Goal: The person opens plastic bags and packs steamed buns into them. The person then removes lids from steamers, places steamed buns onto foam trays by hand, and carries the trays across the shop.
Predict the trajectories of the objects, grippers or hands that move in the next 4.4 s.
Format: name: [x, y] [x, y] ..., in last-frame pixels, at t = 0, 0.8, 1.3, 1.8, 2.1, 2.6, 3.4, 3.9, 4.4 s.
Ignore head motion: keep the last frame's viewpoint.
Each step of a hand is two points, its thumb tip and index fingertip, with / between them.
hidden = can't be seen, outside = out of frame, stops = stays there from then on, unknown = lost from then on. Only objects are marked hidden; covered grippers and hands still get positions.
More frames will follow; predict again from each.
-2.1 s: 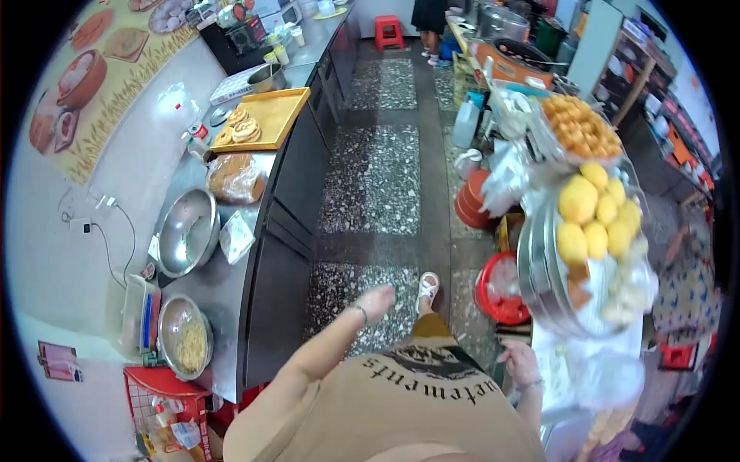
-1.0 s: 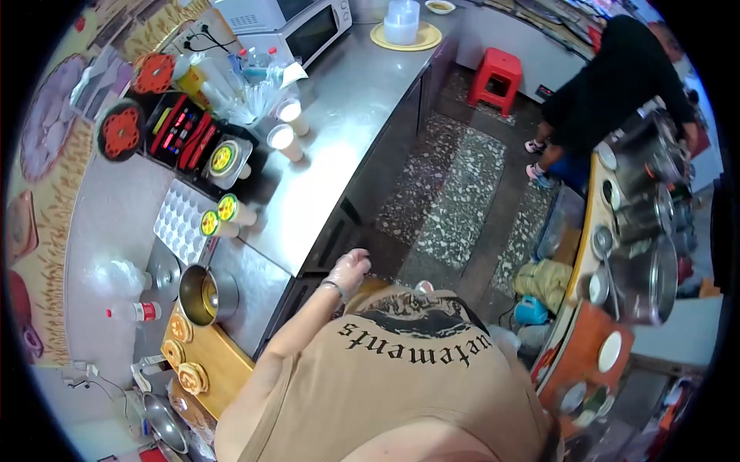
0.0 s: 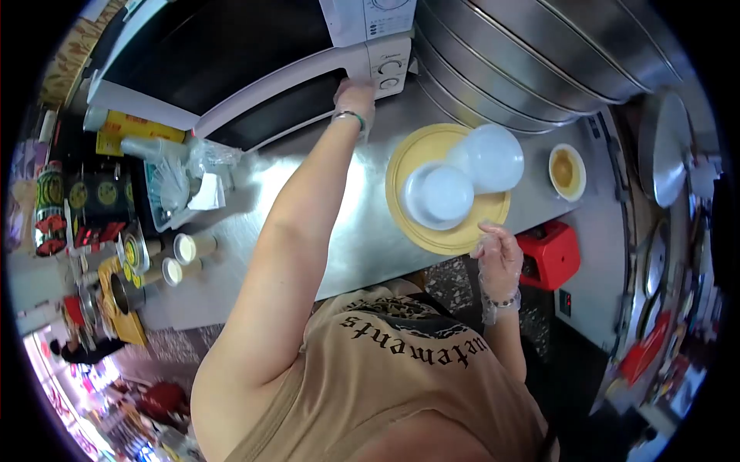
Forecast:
white microwave door with dark window: [281, 106] [258, 206] [279, 191] [280, 103] stops
clear plastic bag with brown food: hidden hidden [332, 194] [381, 264] [325, 235] [255, 377] [175, 425] [144, 426] [122, 417]
left hand: [365, 102]/[365, 91] [291, 274]/[277, 261] [305, 266]/[293, 247] [347, 190]/[355, 164] [317, 253]/[319, 240] [253, 389]/[248, 387] [184, 435]/[184, 435] [144, 430]/[145, 429] [127, 424]/[128, 425]
right hand: [484, 240]/[477, 230] [299, 85]/[302, 65] [351, 164]/[357, 167] [405, 271]/[414, 268] [339, 259]/[342, 256] [260, 362]/[260, 363] [170, 419]/[170, 418] [138, 418]/[138, 415] [118, 412]/[118, 409]

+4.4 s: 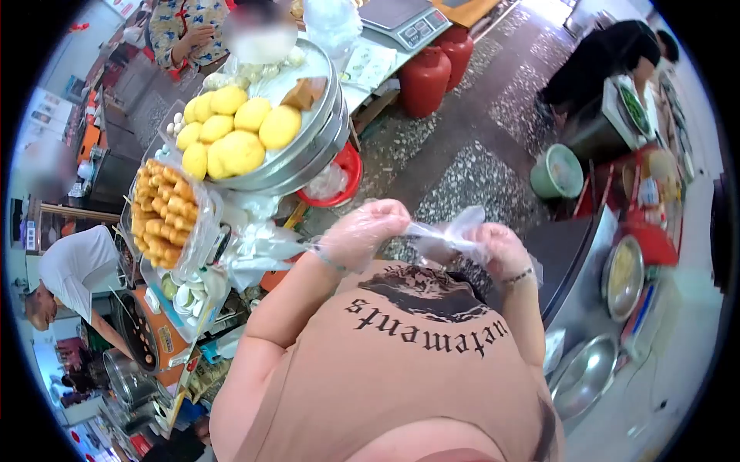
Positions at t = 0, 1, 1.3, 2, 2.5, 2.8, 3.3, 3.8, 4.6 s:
clear plastic bag with brown food: [447, 237] outside outside hidden hidden hidden hidden hidden hidden
left hand: [402, 226]/[394, 233] outside outside outside outside outside [319, 84]/[290, 93] [295, 358]/[288, 362] [192, 392]/[188, 392]
right hand: [483, 242]/[486, 254] outside outside outside outside outside [330, 30]/[318, 37] [201, 276]/[215, 294] [146, 344]/[152, 346]

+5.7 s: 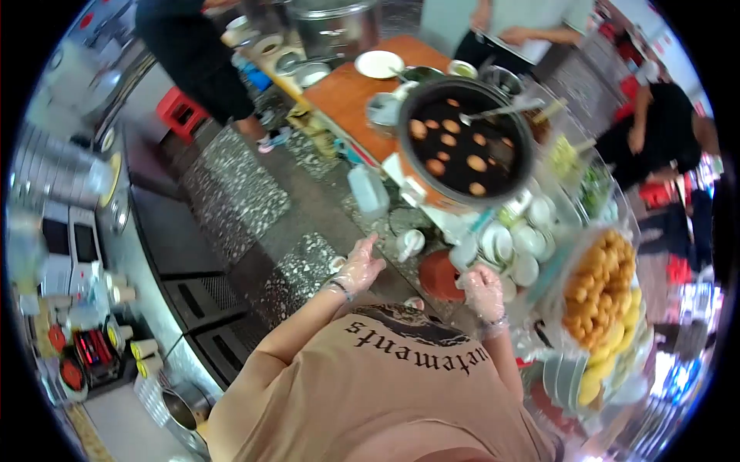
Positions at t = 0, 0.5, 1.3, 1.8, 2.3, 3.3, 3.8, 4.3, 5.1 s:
left hand: [380, 262]/[373, 233] [219, 218]/[219, 214] [162, 158]/[166, 152] [170, 144]/[171, 143] [248, 176]/[255, 175] [395, 244]/[399, 239] [385, 263]/[383, 261] [416, 284]/[413, 283] [476, 359]/[472, 355]
right hand: [467, 272]/[464, 279] [210, 155]/[214, 162] [149, 89]/[153, 91] [150, 89]/[149, 101] [198, 218]/[190, 225] [510, 337]/[497, 347] [522, 330]/[513, 328] [509, 338]/[525, 324] [533, 436]/[539, 428]

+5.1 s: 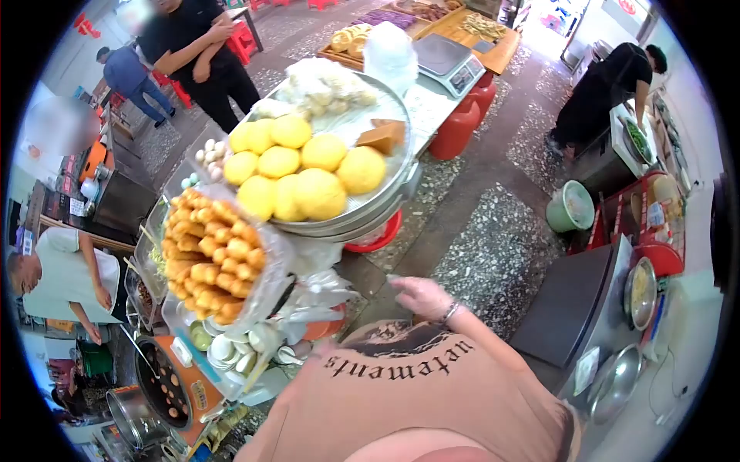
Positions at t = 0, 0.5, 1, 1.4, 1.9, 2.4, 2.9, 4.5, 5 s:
left hand: [338, 346]/[338, 348] [459, 152]/[448, 134] [462, 85]/[448, 76] [509, 34]/[501, 25] outside [526, 15]/[520, 13] [537, 17]/[531, 16] stops
right hand: [402, 298]/[396, 283] [520, 177]/[515, 168] [517, 94]/[510, 89] [537, 78]/[533, 75] [566, 30]/[564, 22] outside outside outside outside

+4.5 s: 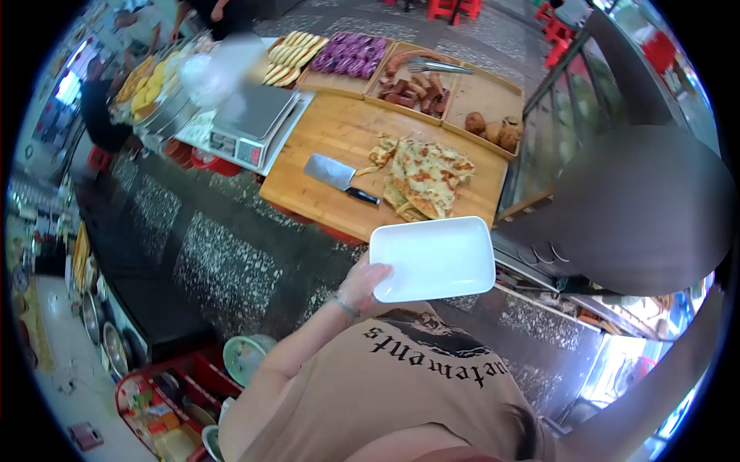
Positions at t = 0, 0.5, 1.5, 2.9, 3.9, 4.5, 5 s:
white rectangular tray: [431, 259] [414, 241] [406, 242] [373, 255] [508, 312] [612, 393] [645, 394]
left hand: [391, 272]/[396, 250] [373, 254]/[374, 235] [380, 244]/[384, 224] [317, 250]/[340, 246] [503, 282]/[498, 282] [619, 370]/[613, 370] [653, 380]/[651, 377]

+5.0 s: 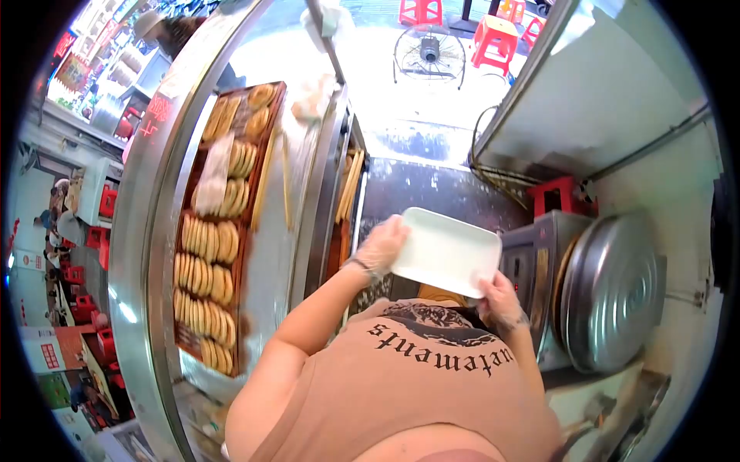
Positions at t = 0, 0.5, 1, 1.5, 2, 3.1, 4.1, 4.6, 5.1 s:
white rectangular tray: [446, 252] [436, 35] outside [252, 4] [192, 31] [118, 85] [108, 85] [101, 109] [99, 117]
large metal steamer lid: hidden hidden hidden hidden hidden [94, 97] [96, 107] [78, 131] [80, 135]
left hand: [405, 228]/[399, 232] [409, 29]/[406, 31] outside [246, 7]/[244, 9] [186, 37]/[187, 40] [112, 90]/[113, 93] [87, 115]/[86, 116] [69, 130]/[69, 133] [69, 138]/[68, 141]
right hand: [481, 279]/[475, 275] [457, 46]/[454, 49] outside outside [198, 20]/[199, 23] [123, 77]/[124, 79] [112, 79]/[114, 78] [102, 102]/[104, 103] [104, 107]/[102, 106]

